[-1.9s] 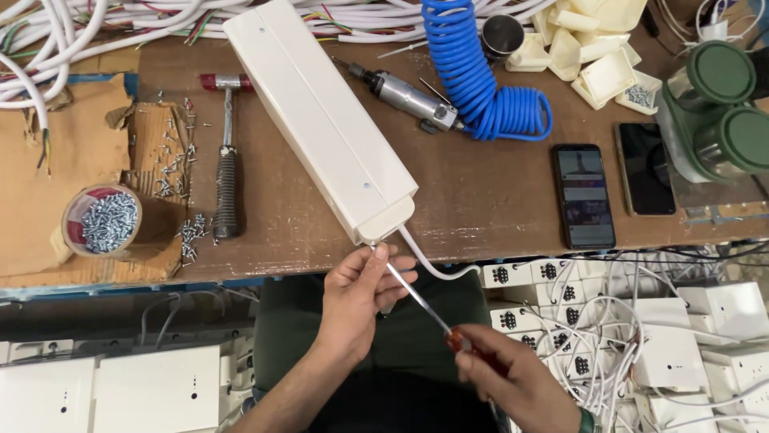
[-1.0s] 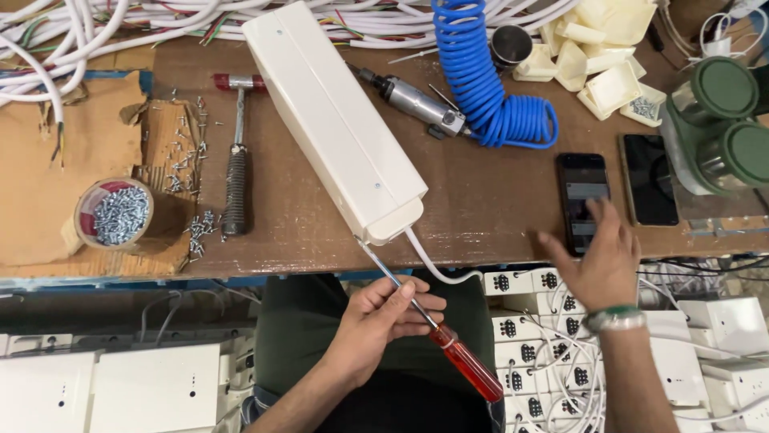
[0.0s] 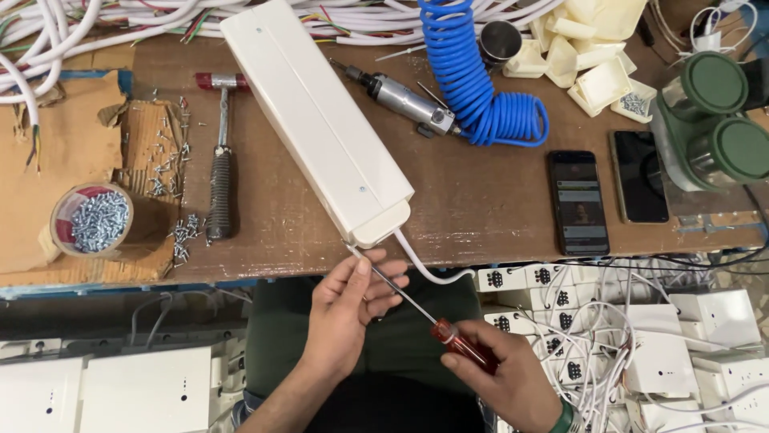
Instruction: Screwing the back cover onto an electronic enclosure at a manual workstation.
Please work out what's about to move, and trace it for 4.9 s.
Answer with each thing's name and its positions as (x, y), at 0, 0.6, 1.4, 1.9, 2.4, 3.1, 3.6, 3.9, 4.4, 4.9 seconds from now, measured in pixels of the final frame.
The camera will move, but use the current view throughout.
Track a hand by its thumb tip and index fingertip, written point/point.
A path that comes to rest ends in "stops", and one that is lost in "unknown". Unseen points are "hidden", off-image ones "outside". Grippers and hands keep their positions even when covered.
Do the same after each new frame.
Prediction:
red-handled screwdriver: (428, 316) (443, 336) (437, 342) (441, 324) (437, 333) (425, 346) (426, 347) (426, 347) (440, 341) (444, 348)
left hand: (363, 265)/(386, 257) (397, 269)/(419, 277) (390, 274)/(411, 279) (392, 265)/(410, 262) (379, 266)/(400, 267) (378, 272)/(398, 273) (381, 274)/(400, 276) (379, 274)/(398, 275) (397, 266)/(414, 260) (403, 272)/(419, 268)
right hand: (451, 355)/(452, 334) (535, 290)/(570, 256) (562, 245)/(638, 204) (459, 354)/(450, 329) (490, 310)/(491, 281) (552, 197)/(605, 181) stops

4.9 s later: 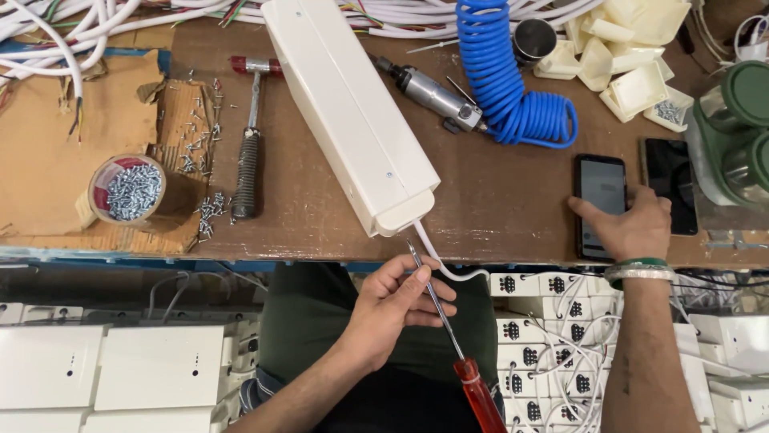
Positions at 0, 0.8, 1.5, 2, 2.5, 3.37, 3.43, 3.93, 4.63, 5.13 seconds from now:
red-handled screwdriver: (458, 349) (452, 348) (453, 346) (453, 347) (453, 341) (503, 315) (505, 316) (513, 318) (508, 328) (512, 321)
black smartphone with lit screen: (601, 207) (597, 203) (588, 222) (586, 223) (590, 218) stops
left hand: (421, 270)/(436, 268) (413, 272)/(430, 269) (417, 270)/(433, 269) (416, 272)/(433, 271) (414, 266)/(431, 264) (444, 230)/(468, 230) (444, 232)/(467, 232) (459, 294)/(468, 257) (368, 28)/outside (359, 28)/outside
right hand: (574, 208)/(631, 194) (572, 202)/(626, 197) (623, 247)/(624, 227) (616, 243)/(618, 228) (615, 254)/(622, 246) (511, 358)/(516, 324) (513, 360)/(517, 326) (527, 357)/(541, 341) (535, 345)/(521, 346) (519, 352)/(542, 326)

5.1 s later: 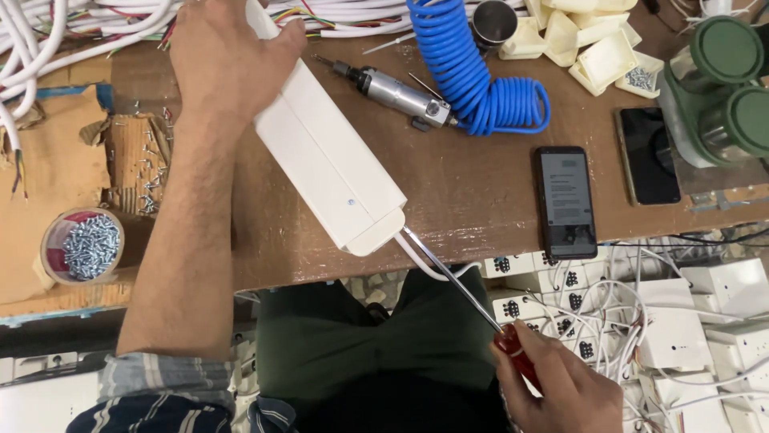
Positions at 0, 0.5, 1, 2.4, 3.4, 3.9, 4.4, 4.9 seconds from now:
red-handled screwdriver: (490, 322) (488, 312) (490, 314) (561, 250) (421, 158) (290, 111) (335, 106) (341, 111)
black smartphone with lit screen: (566, 202) (566, 202) (566, 202) (566, 202) (566, 202) (566, 202) (566, 202) (590, 179)
left hand: (289, 33)/outside (288, 33)/(249, 5) (287, 29)/(249, 5) (286, 33)/outside (441, 200)/(431, 200) (292, 102)/(357, 159) (349, 99)/(392, 168) (353, 101)/(389, 168)
right hand: (500, 353)/(520, 324) (511, 344)/(513, 327) (523, 341)/(512, 339) (549, 278)/(572, 263) (417, 240)/(427, 226) (324, 258)/(372, 184) (496, 217)/(561, 170) (565, 197)/(649, 173)

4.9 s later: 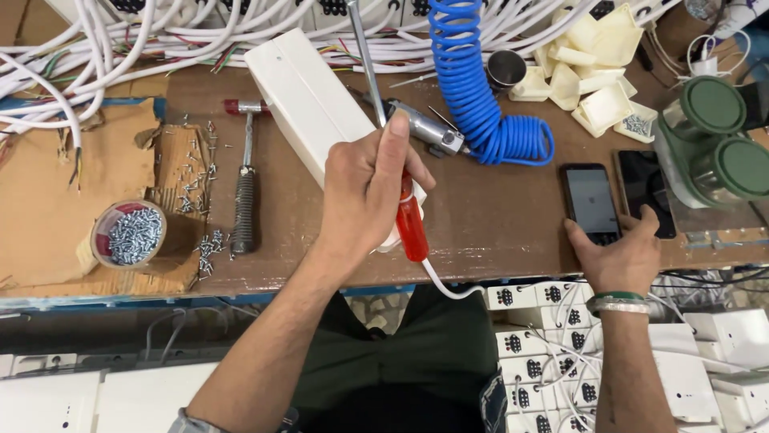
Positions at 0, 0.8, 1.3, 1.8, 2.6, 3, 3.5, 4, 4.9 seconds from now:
red-handled screwdriver: (384, 130) (383, 130) (379, 131) (377, 130) (364, 218) (441, 294) (393, 291) (403, 304) (409, 308)
left hand: (399, 121)/(419, 182) (396, 127)/(418, 184) (392, 128)/(415, 183) (391, 127)/(415, 183) (398, 217)/(426, 264) (460, 297)/(472, 327) (420, 300)/(445, 325) (422, 310)/(444, 331) (426, 313)/(447, 337)
right hand: (569, 225)/(645, 206) (570, 233)/(635, 221) (571, 231)/(633, 218) (568, 220)/(625, 199) (552, 231)/(606, 202) (443, 374)/(433, 372) (511, 295)/(530, 267) (576, 267)/(619, 242) (567, 247)/(612, 222)

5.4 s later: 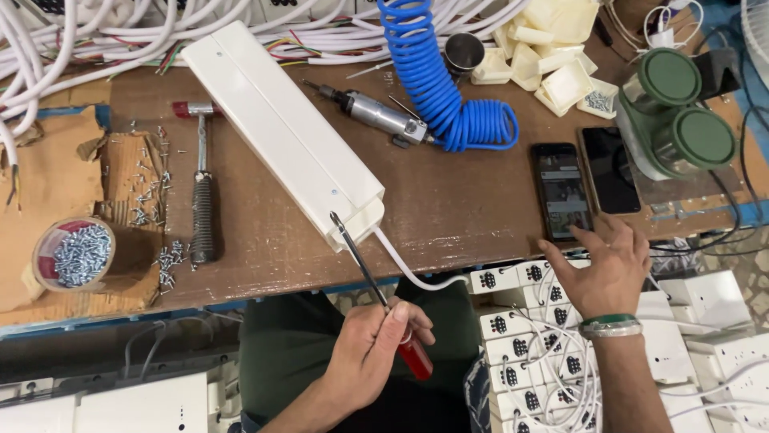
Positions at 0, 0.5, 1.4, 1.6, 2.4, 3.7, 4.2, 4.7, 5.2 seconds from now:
red-handled screwdriver: (383, 302) (379, 303) (379, 305) (383, 308) (379, 306) (375, 299) (376, 301) (378, 312) (382, 321)
left hand: (402, 307)/(423, 330) (395, 307)/(418, 328) (395, 308)/(416, 331) (400, 312)/(420, 336) (393, 309)/(416, 330) (389, 299)/(416, 307) (392, 303)/(419, 303) (396, 313)/(418, 308) (412, 330)/(425, 338)
right hand: (545, 247)/(576, 230) (541, 212)/(593, 175) (542, 242)/(570, 225) (545, 241)/(573, 227) (546, 232)/(576, 217) (559, 227)/(618, 199) (545, 241)/(593, 207) (541, 234)/(591, 205) (545, 219)/(613, 176)

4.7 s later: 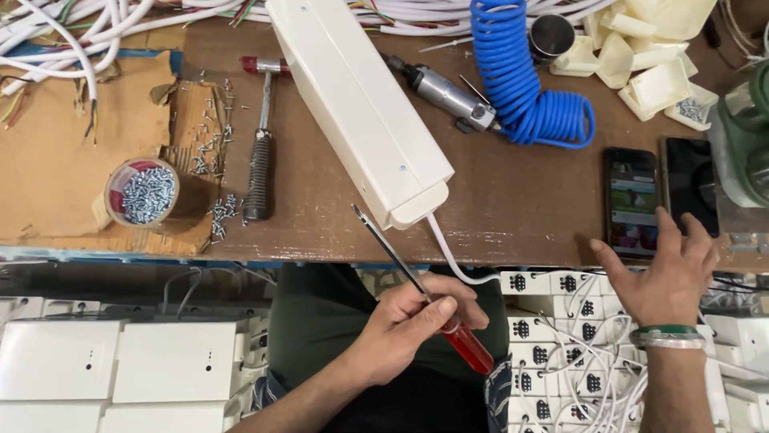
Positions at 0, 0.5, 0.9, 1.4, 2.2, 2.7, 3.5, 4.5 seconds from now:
red-handled screwdriver: (427, 297) (430, 307) (433, 302) (470, 305) (453, 317) (455, 317) (454, 315) (458, 321)
left hand: (446, 302)/(469, 301) (460, 322)/(472, 333) (458, 314)/(470, 322) (440, 272)/(461, 254) (401, 233)/(425, 230) stops
right hand: (599, 247)/(662, 225) (613, 232)/(703, 198) (624, 243)/(698, 216) (472, 354)/(469, 336) (467, 360)/(464, 344) (477, 351)/(466, 347) (467, 343)/(462, 337) (481, 346)/(453, 347)

